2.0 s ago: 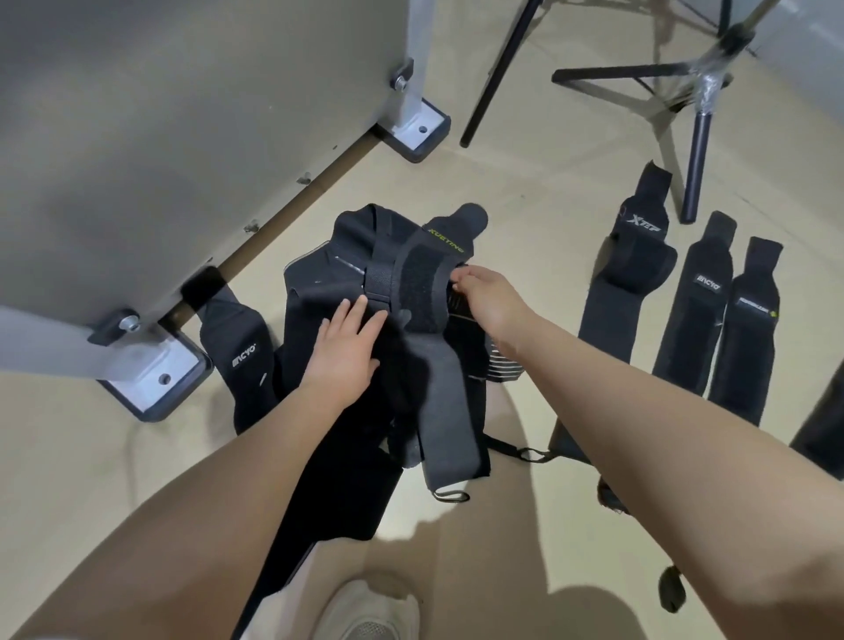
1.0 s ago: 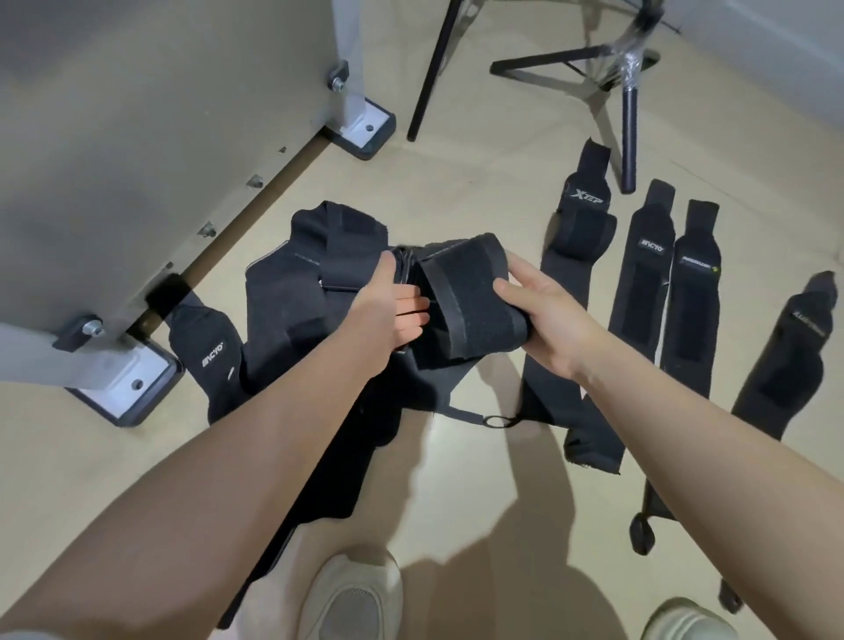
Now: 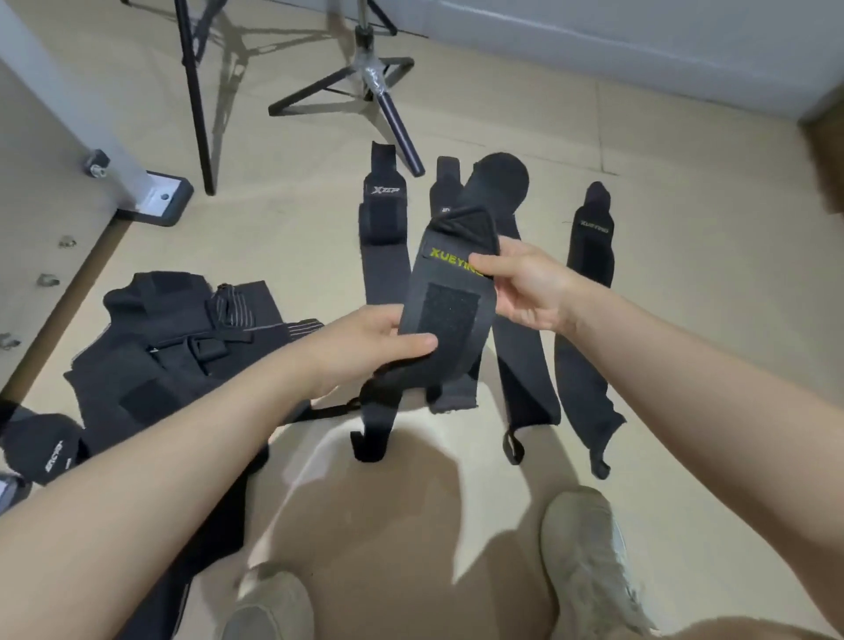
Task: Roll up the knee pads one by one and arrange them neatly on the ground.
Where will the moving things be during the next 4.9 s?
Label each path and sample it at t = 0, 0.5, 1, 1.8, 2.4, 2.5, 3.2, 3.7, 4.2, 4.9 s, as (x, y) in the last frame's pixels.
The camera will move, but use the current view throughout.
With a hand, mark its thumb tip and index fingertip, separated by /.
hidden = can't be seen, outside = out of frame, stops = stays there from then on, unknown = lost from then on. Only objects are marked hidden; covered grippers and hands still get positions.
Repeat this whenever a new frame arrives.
black XUEYING wrap with yellow logo: (448, 310) (650, 378) (638, 408) (598, 362) (596, 365) (598, 366) (604, 312) (607, 315) (618, 328) (611, 310)
left hand: (437, 340)/(451, 332) (670, 380)/(670, 359) (576, 361)/(587, 331) (582, 286)/(583, 272) (578, 292)/(579, 264) (583, 288)/(592, 263) (592, 292)/(592, 255) (610, 348)/(605, 311) (609, 355)/(624, 337) (560, 359)/(579, 341)
right hand: (463, 257)/(444, 242) (661, 291)/(659, 268) (679, 352)/(671, 343) (625, 284)/(612, 285) (601, 272)/(611, 281) (601, 270)/(618, 277) (635, 320)/(637, 324) (634, 387)/(619, 373) (662, 431)/(648, 409) (613, 372)/(595, 369)

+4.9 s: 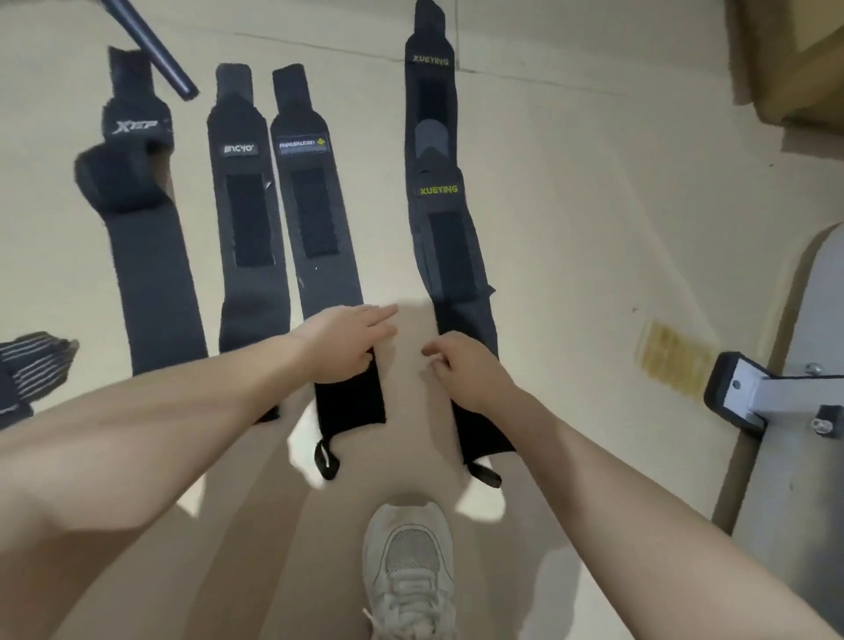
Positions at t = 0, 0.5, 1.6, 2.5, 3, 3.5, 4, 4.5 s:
left hand: (371, 345)/(402, 314) outside outside outside outside outside outside outside
right hand: (435, 352)/(422, 346) (59, 350)/(63, 366) outside outside outside (38, 356)/(95, 304) outside outside

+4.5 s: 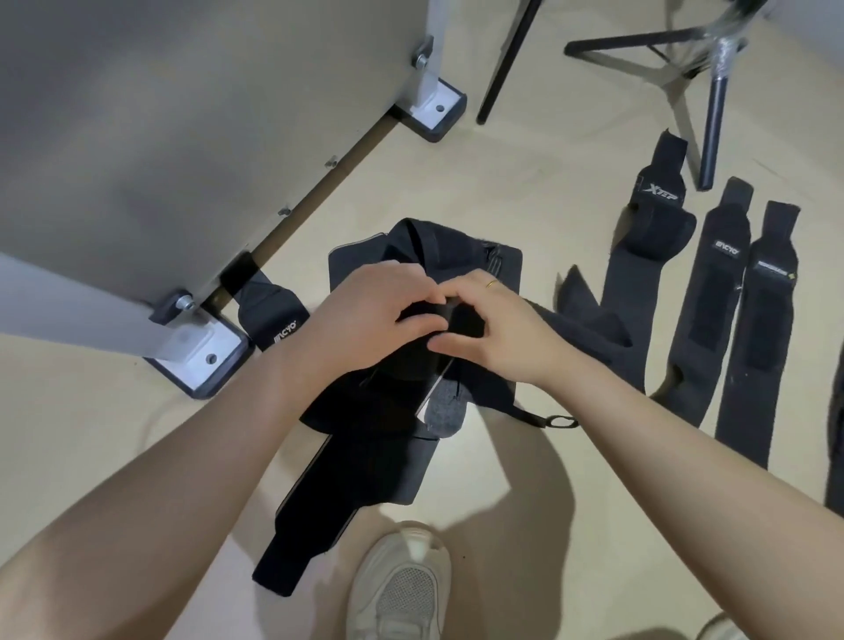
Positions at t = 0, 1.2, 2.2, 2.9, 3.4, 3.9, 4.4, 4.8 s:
black BOKEERSI wrap: (455, 323) (815, 382) (675, 343) (709, 436) (780, 477) (740, 440) (779, 416) (730, 461)
left hand: (446, 311)/(445, 300) (786, 443)/(793, 386) (674, 320)/(699, 293) (700, 431)/(698, 380) (764, 449)/(812, 413) (747, 427)/(820, 382) (751, 456)/(732, 413) (740, 501)/(745, 458)
right hand: (426, 340)/(423, 306) outside (623, 393)/(672, 340) (703, 422)/(683, 380) (737, 396)/(664, 432) (765, 403)/(792, 347) (786, 392)/(792, 369) (806, 397)/(813, 382)

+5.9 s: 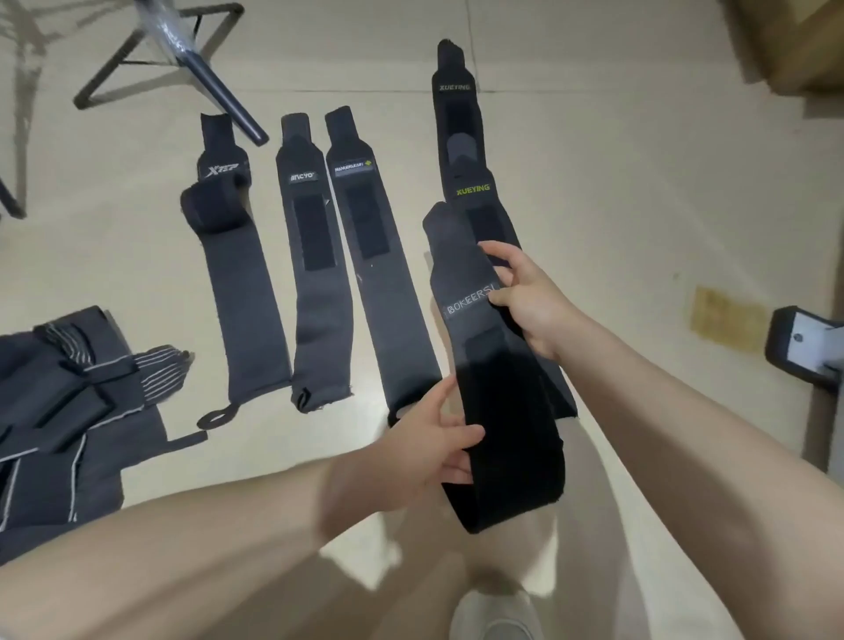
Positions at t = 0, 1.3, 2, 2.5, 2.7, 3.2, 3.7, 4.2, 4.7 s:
black BOKEERSI wrap: (501, 396) (445, 308) (410, 260) stops
black XTEP wrap: (46, 396) (46, 396) (46, 396) (46, 396) (46, 396) outside (2, 376) (107, 439) (101, 510)
left hand: (480, 434)/(467, 373) (389, 350)/(391, 308) (162, 410)/(186, 363) outside (29, 476)/(7, 421) (52, 494)/(47, 430) (23, 459)/(14, 440) (23, 444)/(62, 406) (88, 509)/(102, 488)
right hand: (493, 300)/(475, 249) (408, 273)/(413, 242) (208, 395)/(223, 406) (76, 433)/(96, 415) (79, 414)/(79, 380) outside (49, 326)/(25, 323) (128, 417)/(108, 424) outside/(10, 420)

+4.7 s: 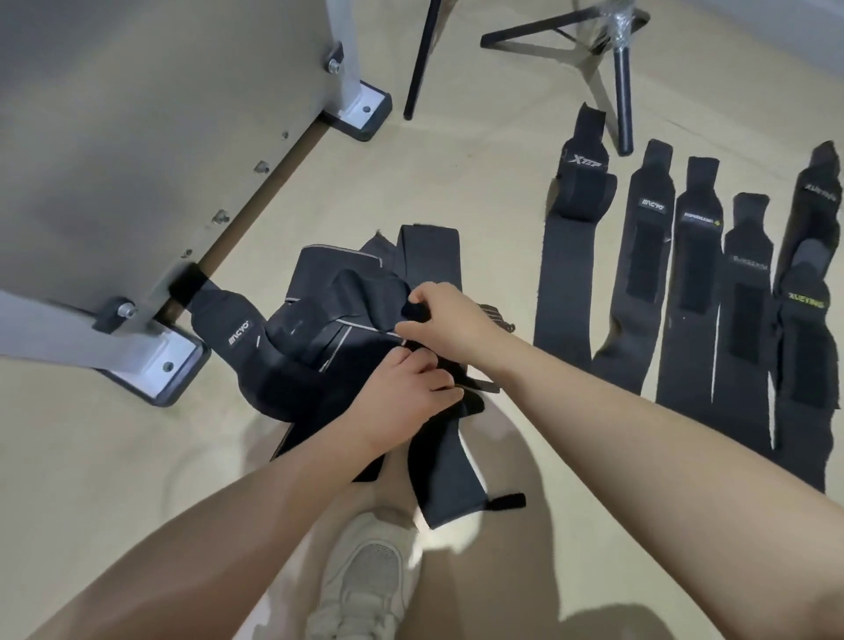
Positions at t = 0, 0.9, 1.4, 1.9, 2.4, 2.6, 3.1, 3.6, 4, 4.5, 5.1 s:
black XTEP wrap: (429, 409) (413, 360) (550, 402) (577, 391) (639, 375) (666, 389) (642, 367) (605, 332) (598, 307) (570, 298) (576, 313)
left hand: (424, 404)/(453, 397) (389, 297)/(390, 288) (397, 299)/(373, 299) (606, 282)/(601, 307) (648, 272)/(685, 304) (674, 292)/(694, 330) (610, 327)/(604, 339) (558, 246)/(576, 222) (550, 250)/(568, 197) (554, 222)/(572, 207) (556, 239)/(551, 211)
right hand: (398, 323)/(410, 302) (428, 331)/(427, 326) (559, 349)/(541, 332) (591, 369)/(615, 368) (704, 316)/(668, 302) (709, 330)/(688, 315) (682, 305)/(672, 285) (637, 277)/(655, 269) (616, 256)/(614, 247) (574, 230)/(584, 229) (565, 268)/(566, 287)

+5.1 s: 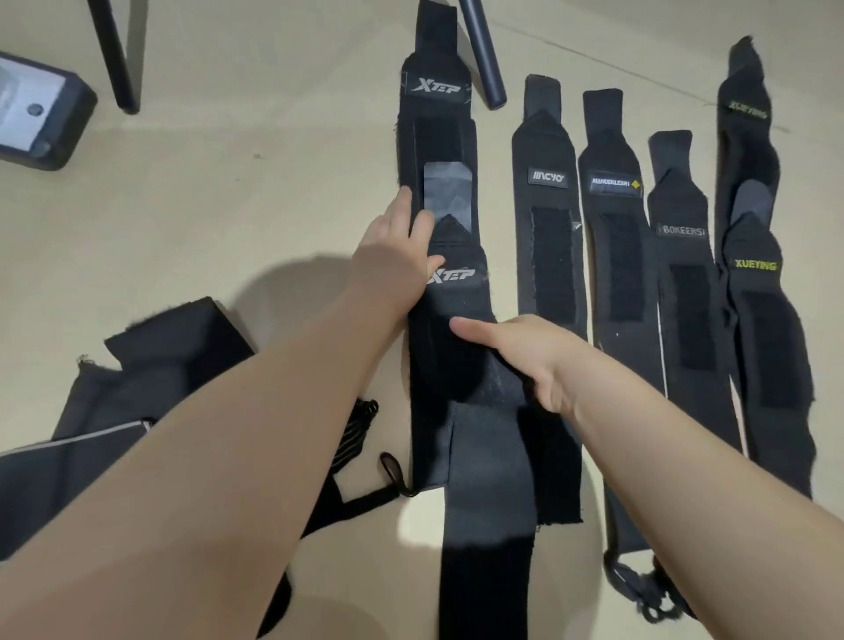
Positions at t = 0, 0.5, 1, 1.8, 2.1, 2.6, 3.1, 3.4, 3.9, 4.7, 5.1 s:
black XTEP wrap: (475, 389) (460, 442) (468, 446) (460, 414) stops
left hand: (431, 258)/(415, 217) (448, 274)/(409, 218) (472, 397)/(467, 316) outside/(31, 618) outside outside outside/(144, 639) outside outside outside (768, 540)/(716, 597)
right hand: (441, 326)/(455, 343) (472, 437)/(480, 463) (502, 485)/(515, 461) outside/(201, 619) outside/(142, 612) outside outside (550, 566)/(580, 603) outside outside/(620, 565) (824, 540)/outside

